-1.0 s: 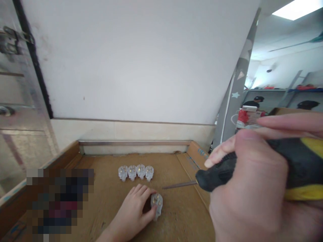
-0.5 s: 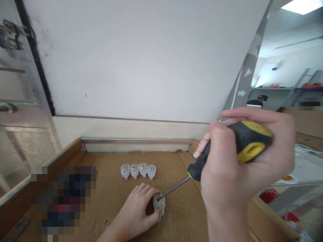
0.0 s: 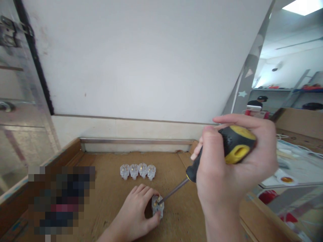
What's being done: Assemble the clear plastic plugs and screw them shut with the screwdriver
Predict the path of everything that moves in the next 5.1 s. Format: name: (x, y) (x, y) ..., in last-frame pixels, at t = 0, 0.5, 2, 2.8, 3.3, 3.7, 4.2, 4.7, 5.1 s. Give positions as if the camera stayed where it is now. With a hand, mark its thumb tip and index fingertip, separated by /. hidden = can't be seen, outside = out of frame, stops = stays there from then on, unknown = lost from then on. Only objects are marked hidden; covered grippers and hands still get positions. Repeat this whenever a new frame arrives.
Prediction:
black and yellow screwdriver: hidden (189, 156) (175, 162) (169, 150) (165, 152) (166, 149) (173, 153) (168, 150) (172, 152)
left hand: (156, 213)/(161, 201) (156, 213)/(160, 201) (160, 206)/(164, 198) (155, 198)/(155, 195) (154, 202)/(156, 189) stops

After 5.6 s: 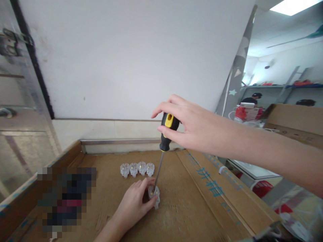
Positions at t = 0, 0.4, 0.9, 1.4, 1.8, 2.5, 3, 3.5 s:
black and yellow screwdriver: (165, 146) (165, 145) (166, 147) (164, 147) (164, 144) (165, 147) (164, 147) (164, 138)
left hand: (154, 197)/(156, 182) (154, 197)/(156, 183) (154, 197)/(156, 183) (154, 197)/(156, 182) (155, 197)/(156, 183) (154, 197)/(155, 184) (154, 197)/(156, 183) (148, 186)/(152, 182)
right hand: (160, 128)/(152, 120) (160, 127)/(152, 118) (156, 125)/(156, 119) (162, 124)/(157, 123) (159, 127)/(157, 121) (163, 131)/(155, 123) (161, 132)/(153, 123) (165, 117)/(156, 106)

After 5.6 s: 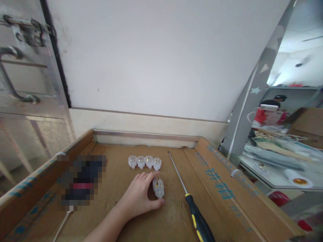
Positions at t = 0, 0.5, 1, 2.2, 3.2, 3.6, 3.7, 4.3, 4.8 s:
black and yellow screwdriver: (190, 200) (190, 200) (195, 193) (195, 189) stops
clear plastic plug cover: (158, 186) (158, 186) (158, 180) (163, 180) (157, 167) (160, 166) (160, 166) (157, 166) (156, 164)
left hand: (160, 202)/(160, 175) (159, 202)/(160, 172) (157, 196)/(157, 166) (159, 201)/(159, 163) (148, 172)/(150, 169) (152, 167)/(152, 166) (152, 168)/(153, 164) (153, 170)/(154, 169) (152, 168)/(152, 169)

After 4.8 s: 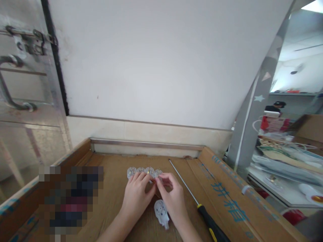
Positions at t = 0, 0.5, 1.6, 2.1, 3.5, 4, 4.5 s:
clear plastic plug cover: (157, 179) (159, 179) (161, 179) (158, 187) (168, 178) stops
left hand: (153, 183)/(153, 185) (153, 184)/(154, 186) (148, 181)/(152, 178) (150, 183)/(153, 183) (150, 190)/(155, 185) (152, 194)/(155, 194) (151, 193)/(153, 194)
right hand: (158, 178)/(159, 179) (158, 177)/(159, 178) (165, 177)/(164, 176) (161, 180)/(159, 179) (170, 176)/(168, 172) stops

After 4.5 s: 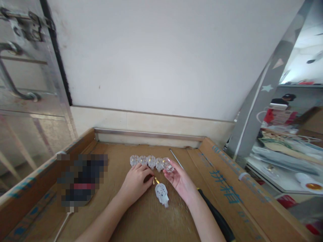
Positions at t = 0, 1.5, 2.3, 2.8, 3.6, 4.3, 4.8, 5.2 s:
clear plastic plug cover: (168, 165) (162, 170) (166, 164) (161, 164) (159, 167) (161, 165) (162, 166) (163, 164)
brass plug pin: (156, 181) (156, 181) (158, 179) (157, 170) hidden hidden hidden hidden
left hand: (152, 177)/(154, 178) (155, 172)/(159, 170) (155, 178)/(158, 178) (156, 172)/(158, 170) (156, 171)/(158, 169) (139, 166)/(138, 156) unknown
right hand: (170, 162)/(168, 159) (163, 166)/(161, 162) (168, 164)/(166, 158) (162, 170)/(162, 159) (160, 173)/(159, 163) (162, 170)/(160, 161) (164, 170)/(162, 161) (167, 167)/(165, 159)

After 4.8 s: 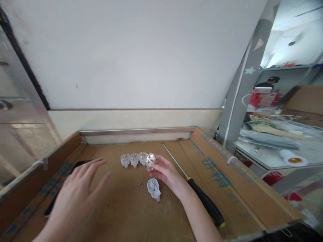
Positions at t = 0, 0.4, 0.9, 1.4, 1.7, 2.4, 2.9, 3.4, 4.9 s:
clear plastic plug cover: (150, 161) (152, 159) (149, 163) (152, 167) (154, 172) (158, 165) (155, 164) (147, 167) (145, 165)
white plastic plug base: (154, 189) (154, 189) (154, 189) (154, 189) (154, 189) (150, 179) (147, 169) (144, 167) (141, 163)
right hand: (152, 165)/(151, 156) (155, 161)/(154, 154) (152, 164)/(150, 157) (154, 159)/(149, 158) (153, 162)/(150, 165) (159, 156)/(157, 160) (154, 162)/(151, 162) (151, 165)/(147, 166) (153, 171)/(147, 159)

